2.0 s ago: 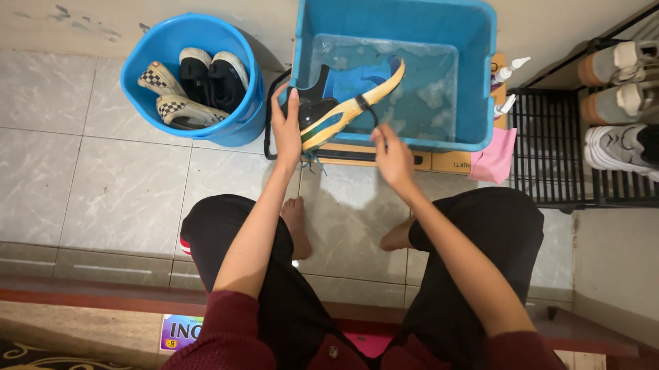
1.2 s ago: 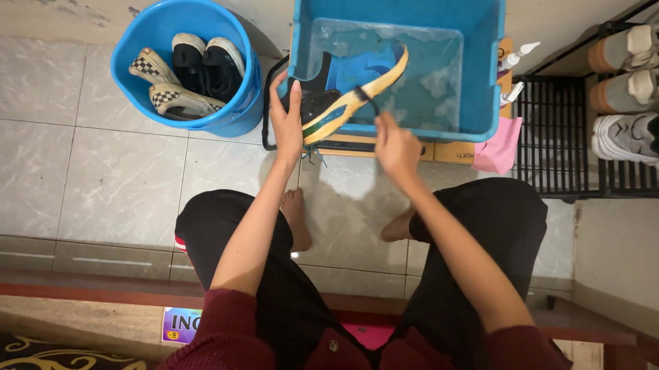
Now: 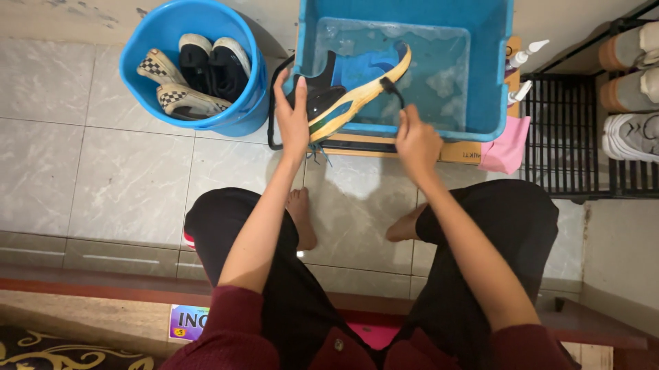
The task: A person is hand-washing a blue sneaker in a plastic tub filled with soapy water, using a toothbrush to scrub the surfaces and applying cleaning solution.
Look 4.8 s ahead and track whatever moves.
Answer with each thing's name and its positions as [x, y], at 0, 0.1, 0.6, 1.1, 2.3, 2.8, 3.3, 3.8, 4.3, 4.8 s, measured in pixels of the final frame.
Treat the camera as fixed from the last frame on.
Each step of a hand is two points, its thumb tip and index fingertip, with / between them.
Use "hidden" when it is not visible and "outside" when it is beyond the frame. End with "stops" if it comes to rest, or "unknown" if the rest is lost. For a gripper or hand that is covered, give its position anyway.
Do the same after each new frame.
blue and black sneaker: [350, 89] [350, 88] [355, 90] [359, 91] [370, 100] [363, 98] [357, 93] [364, 99] stops
black toothbrush: [401, 100] [401, 98] [366, 120] [392, 88] [389, 96] [358, 123] [373, 107] [387, 97] [348, 130] [363, 107]
left hand: [302, 80]/[285, 67] [300, 80]/[285, 68] [305, 86]/[300, 70] [317, 87]/[303, 68] [357, 124]/[312, 74] [346, 120]/[299, 76] [329, 113]/[282, 81] [341, 127]/[293, 88] stops
right hand: [400, 113]/[403, 118] [402, 112]/[403, 119] [368, 124]/[370, 132] [386, 110]/[386, 113] [393, 110]/[388, 112] [360, 131]/[364, 130] [375, 116]/[377, 116] [388, 110]/[392, 108] [351, 139]/[354, 137] [368, 119]/[371, 123]

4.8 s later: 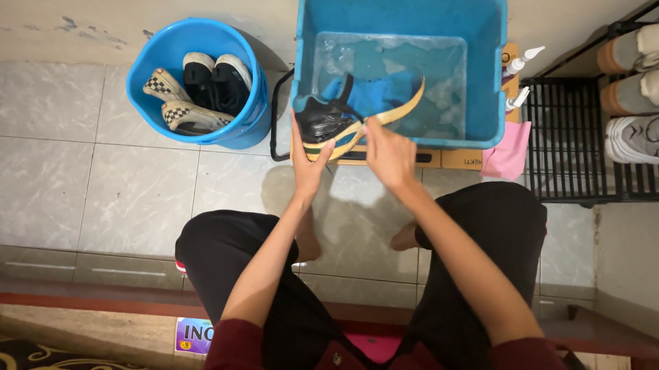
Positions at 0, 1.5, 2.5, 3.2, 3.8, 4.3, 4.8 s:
black toothbrush: [359, 119] [378, 93] [372, 102] [351, 138] [367, 114] [367, 113] [388, 105]
left hand: [337, 140]/[292, 107] [342, 146]/[305, 113] stops
right hand: [365, 131]/[369, 134] [378, 105]/[384, 113] [373, 115]/[379, 122] [352, 147]/[359, 150] [369, 128]/[374, 134] [370, 127]/[376, 133] [393, 117]/[396, 118]

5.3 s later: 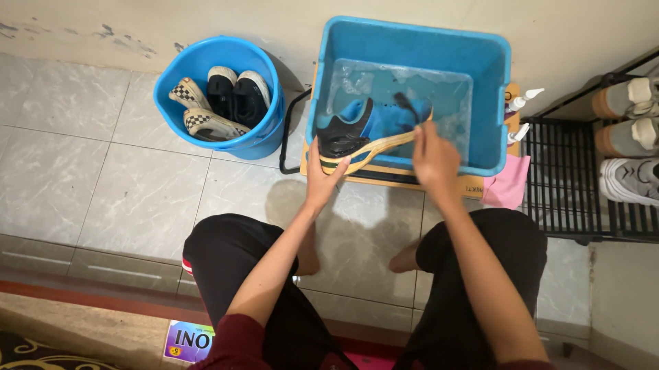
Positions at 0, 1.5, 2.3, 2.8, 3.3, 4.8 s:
black toothbrush: [416, 116] [386, 121] [372, 143] [364, 151] [373, 148] [380, 146]
right hand: [416, 128]/[416, 139] [385, 128]/[390, 135] [370, 146]/[375, 154] [365, 157]/[371, 161] [371, 150]/[379, 161] [383, 151]/[390, 154]

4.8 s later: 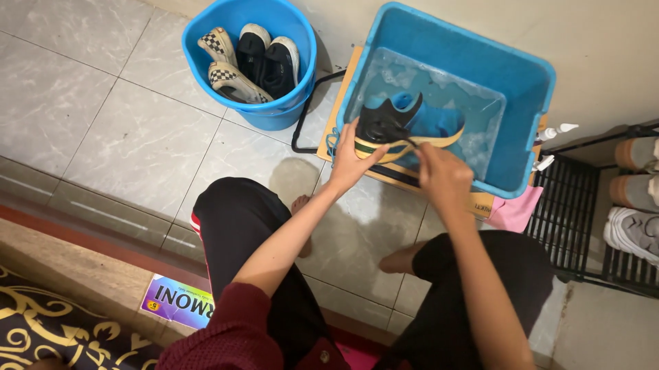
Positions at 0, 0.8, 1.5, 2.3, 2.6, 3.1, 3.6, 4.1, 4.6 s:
blue and black sneaker: [407, 126] [406, 123] [407, 131] [431, 99] [447, 102] [432, 110] [421, 128] [393, 133] [398, 134]
black toothbrush: [414, 145] [410, 140] [414, 117] [507, 109] [537, 98] [475, 156] [507, 93] [489, 118] [458, 125]
left hand: [388, 148]/[364, 116] [384, 146]/[361, 117] [395, 156]/[368, 112] [433, 133]/[402, 40] [438, 112]/[443, 33] [447, 154]/[382, 77] [439, 163]/[435, 72] [414, 161]/[431, 90] [426, 170]/[439, 87]
right hand: [416, 151]/[422, 155] [409, 151]/[410, 155] [388, 131]/[402, 110] [462, 107]/[469, 104] [492, 104]/[497, 85] [435, 140]/[454, 165] [511, 101]/[528, 136] [485, 125]/[502, 147] [457, 122]/[469, 139]

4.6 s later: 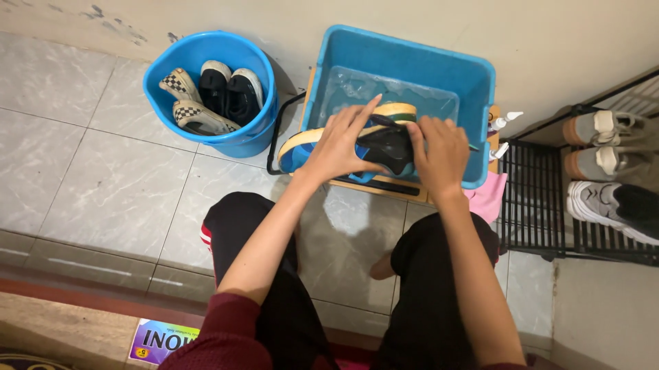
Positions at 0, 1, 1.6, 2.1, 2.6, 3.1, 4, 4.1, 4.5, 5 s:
blue and black sneaker: [352, 145] [352, 142] [360, 146] [363, 152] [361, 156] [358, 147] [356, 151] [356, 150] [352, 143] [351, 144]
black toothbrush: [407, 128] [443, 123] [427, 124] [442, 126] [447, 127] [467, 122] [447, 123] [443, 124] [440, 109] [418, 103]
left hand: [385, 174]/[379, 97] [391, 171]/[374, 94] [399, 177]/[385, 99] [403, 184]/[396, 116] [399, 188]/[394, 120] [396, 178]/[383, 108] [395, 185]/[380, 114] [393, 184]/[378, 114] [384, 171]/[361, 103] [378, 175]/[358, 110]
right hand: [404, 126]/[420, 140] [446, 124]/[452, 154] [412, 114]/[436, 135] [437, 118]/[453, 145] [448, 121]/[455, 147] [475, 116]/[469, 145] [450, 117]/[453, 141] [445, 122]/[443, 145] [460, 104]/[432, 134] [432, 84]/[437, 118]

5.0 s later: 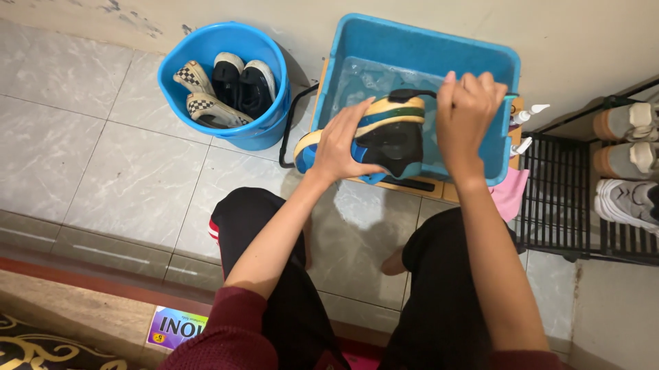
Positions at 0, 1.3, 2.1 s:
blue and black sneaker: [364, 139] [358, 123] [353, 116]
black toothbrush: [436, 96] [454, 100] [457, 94]
left hand: [391, 171]/[371, 102] [388, 156]/[361, 78] [366, 137]/[344, 76]
right hand: [451, 75]/[455, 111] [459, 99]/[464, 109] [463, 84]/[472, 101]

